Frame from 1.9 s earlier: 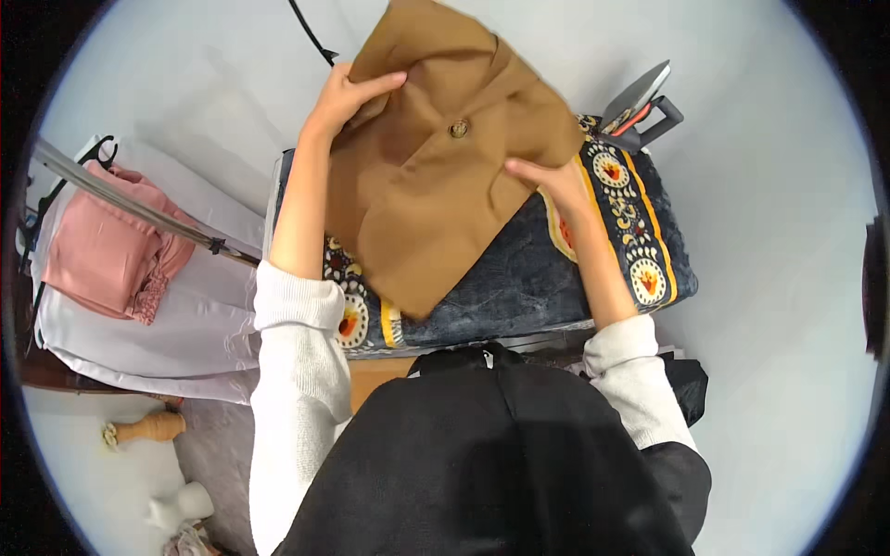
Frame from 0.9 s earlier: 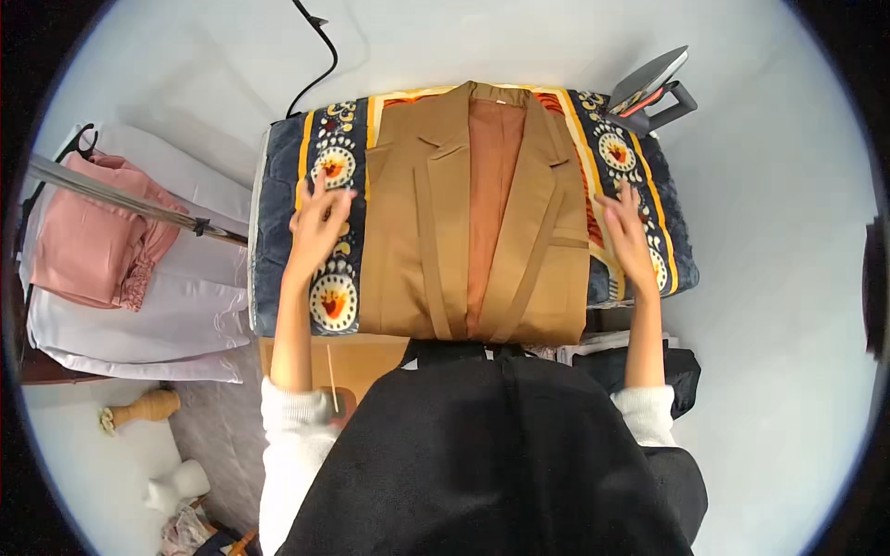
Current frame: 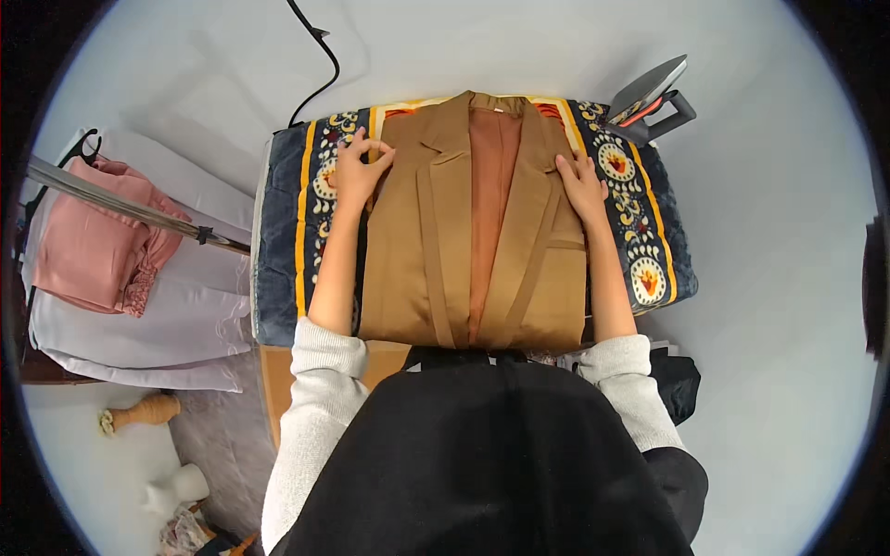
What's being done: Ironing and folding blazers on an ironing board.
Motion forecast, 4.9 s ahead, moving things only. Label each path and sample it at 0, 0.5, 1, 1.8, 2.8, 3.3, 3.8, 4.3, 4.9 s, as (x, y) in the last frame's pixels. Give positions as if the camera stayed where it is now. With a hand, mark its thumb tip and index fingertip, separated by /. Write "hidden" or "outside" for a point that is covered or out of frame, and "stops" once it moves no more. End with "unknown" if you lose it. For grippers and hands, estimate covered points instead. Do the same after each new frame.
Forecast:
gray and red clothes iron: (651, 103) (651, 103) (651, 103) (651, 103) (655, 104) (615, 128) (537, 258) (532, 260) (527, 261)
left hand: (395, 153)/(386, 153) (393, 140)/(389, 136) (397, 144)/(371, 155) (372, 145)/(359, 159) (365, 149)/(364, 165) (414, 211)/(397, 207) (480, 268)/(466, 268) stops
right hand: (555, 158)/(568, 154) (564, 143)/(565, 138) (554, 154)/(562, 169) (561, 128)/(558, 128) (667, 118)/(691, 120) (626, 97)/(622, 87) (538, 256)/(560, 254) (538, 247)/(553, 244) (532, 257)/(552, 253)

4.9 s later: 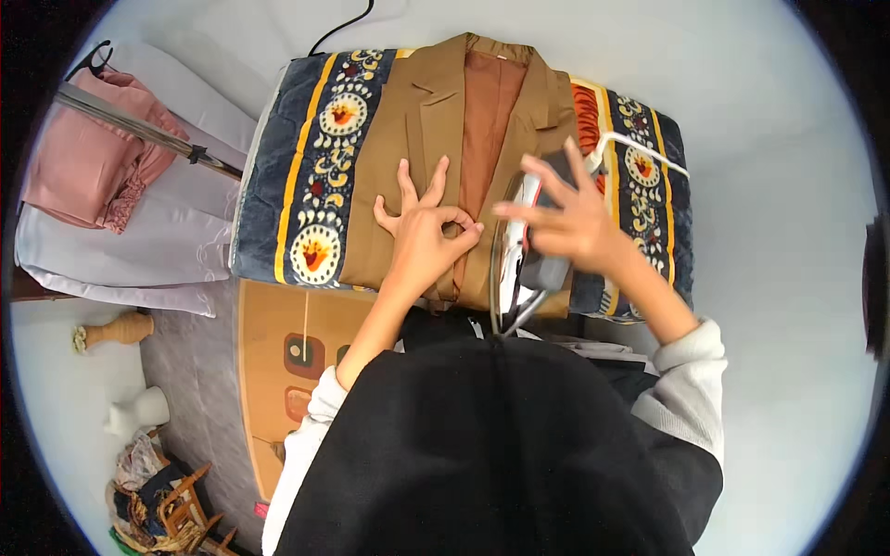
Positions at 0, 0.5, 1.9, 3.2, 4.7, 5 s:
gray and red clothes iron: (533, 242) (548, 204) (449, 197) (405, 196) (694, 127) (694, 127)
left hand: (475, 232)/(467, 231) (479, 231)/(471, 230) (372, 243)/(359, 241) (376, 256)/(360, 260) (374, 184)/(356, 168) (410, 170)/(350, 140)
right hand: (536, 239)/(559, 240) (565, 172)/(580, 173) (452, 158)/(476, 157) (412, 181)/(389, 176) (577, 171)/(594, 170) (557, 185)/(577, 176)

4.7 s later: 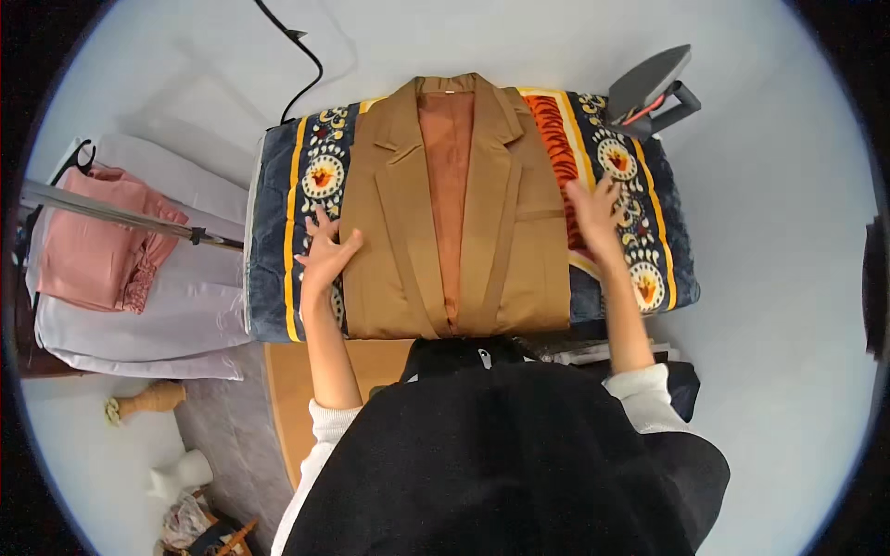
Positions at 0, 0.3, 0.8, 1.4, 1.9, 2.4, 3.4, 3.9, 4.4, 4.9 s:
tan blazer: (452, 211) (467, 214) (465, 237) (611, 454) (624, 530) (608, 497) stops
left hand: (369, 231)/(352, 217) (401, 213)/(342, 190) (402, 213)/(393, 194) (549, 380)/(562, 357) (611, 493)/(621, 480) (628, 463)/(626, 438) (572, 458)/(586, 439) (569, 446)/(583, 433) (482, 530)/(489, 535) (390, 526)/(417, 532)
right hand: (565, 182)/(584, 176) (543, 203)/(565, 187) (537, 244)/(558, 217) (579, 483)/(608, 476) (595, 551)/(597, 545) (607, 513)/(601, 509) (552, 512)/(547, 510) (550, 518)/(544, 514) (436, 542)/(436, 544) (376, 527)/(379, 540)

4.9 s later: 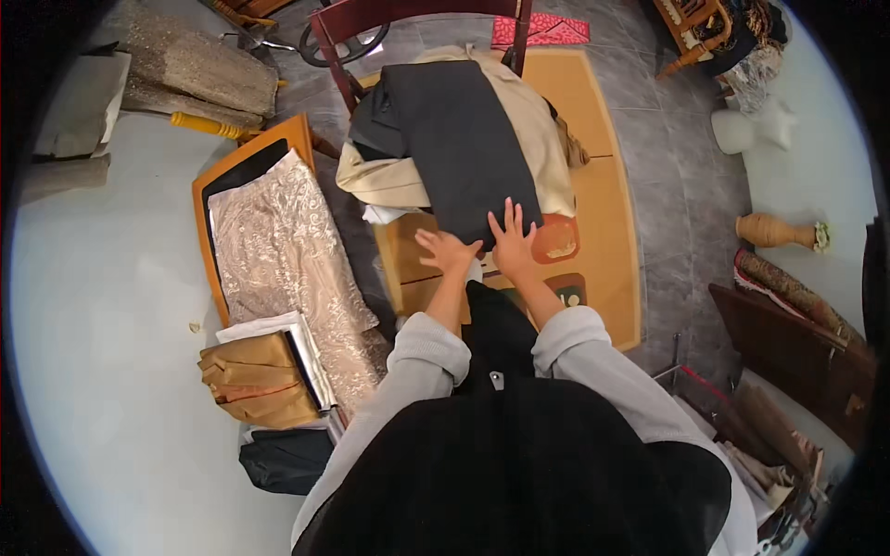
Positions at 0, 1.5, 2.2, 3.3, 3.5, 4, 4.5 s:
dark gray blazer: (459, 139) (405, 96) (348, 120) (306, 425) (326, 463) (337, 534) outside
left hand: (479, 246)/(436, 232) (325, 65)/(314, 51) (224, 181)/(211, 171) (316, 522)/(305, 530) (353, 546)/(344, 553) outside outside
right hand: (498, 245)/(491, 214) (416, 175)/(450, 115) (437, 53)/(443, 23) (198, 320)/(169, 325) (219, 406)/(203, 415) (232, 522)/(222, 527) outside

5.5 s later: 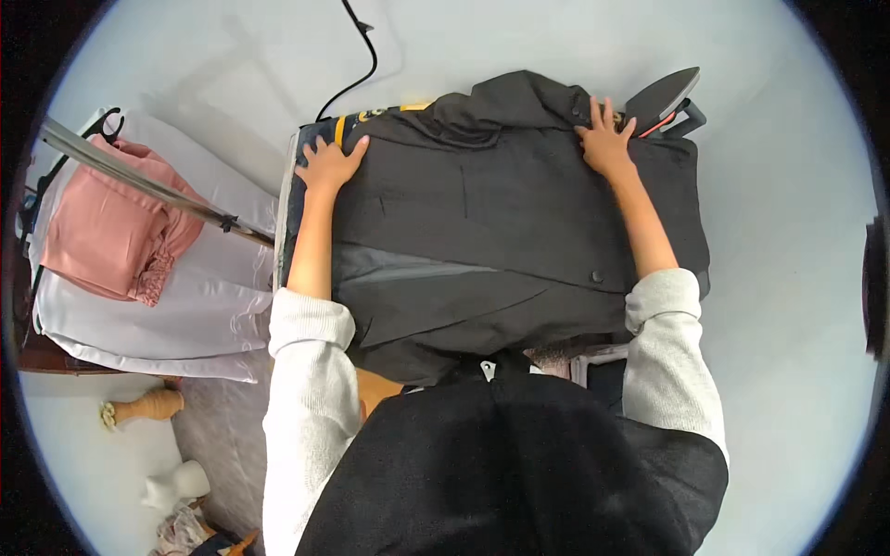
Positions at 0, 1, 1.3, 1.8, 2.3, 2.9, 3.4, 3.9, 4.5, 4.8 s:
gray and red clothes iron: (665, 107) (665, 107) (665, 107) (678, 107) (663, 200) (654, 216) (576, 227) (609, 211) (652, 170) (630, 181)
left hand: (366, 143)/(336, 147) (329, 153)/(303, 134) (419, 191)/(411, 165) (587, 145)/(590, 128) (618, 140)/(611, 126) (438, 271)/(455, 238) (443, 265)/(448, 237) (445, 263)/(456, 239) (446, 266)/(453, 249) (455, 267)/(457, 246)
right hand: (588, 144)/(579, 130) (568, 126)/(565, 114) (683, 144)/(707, 134) (692, 114)/(700, 108) (694, 186)/(689, 173) (682, 206)/(673, 190) (599, 200)/(592, 194) (641, 200)/(635, 181) (678, 163)/(667, 140) (662, 170)/(650, 147)

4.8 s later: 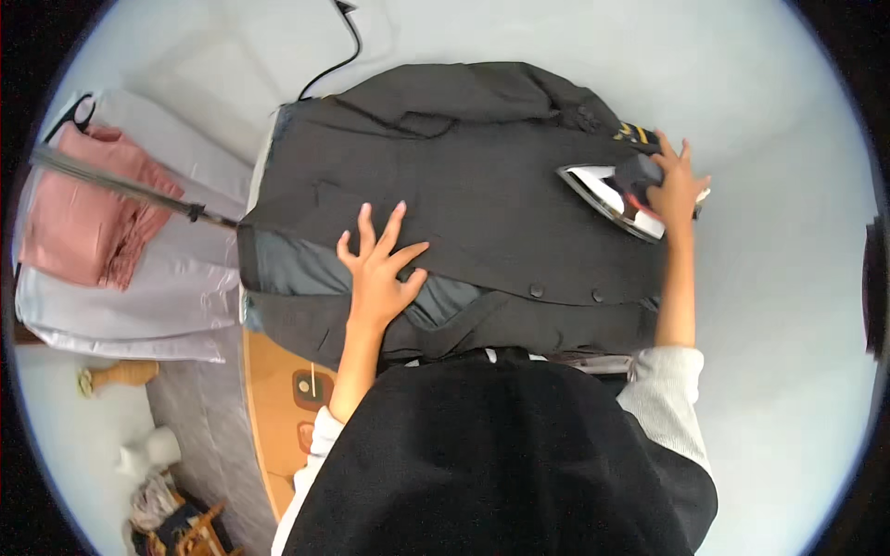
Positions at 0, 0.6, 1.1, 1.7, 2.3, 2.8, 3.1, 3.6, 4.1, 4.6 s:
gray and red clothes iron: (623, 193) (393, 171) (390, 168) (507, 199) (667, 187) (703, 140) (691, 135) (691, 140) (689, 164) (689, 164)
right hand: (659, 187)/(650, 160) (400, 147)/(397, 139) (411, 142)/(408, 131) (526, 167)/(514, 153) (685, 179)/(676, 147) (707, 153)/(722, 157) (694, 146)/(696, 146) (685, 154)/(692, 155) (657, 318)/(679, 303) (661, 312)/(673, 312)

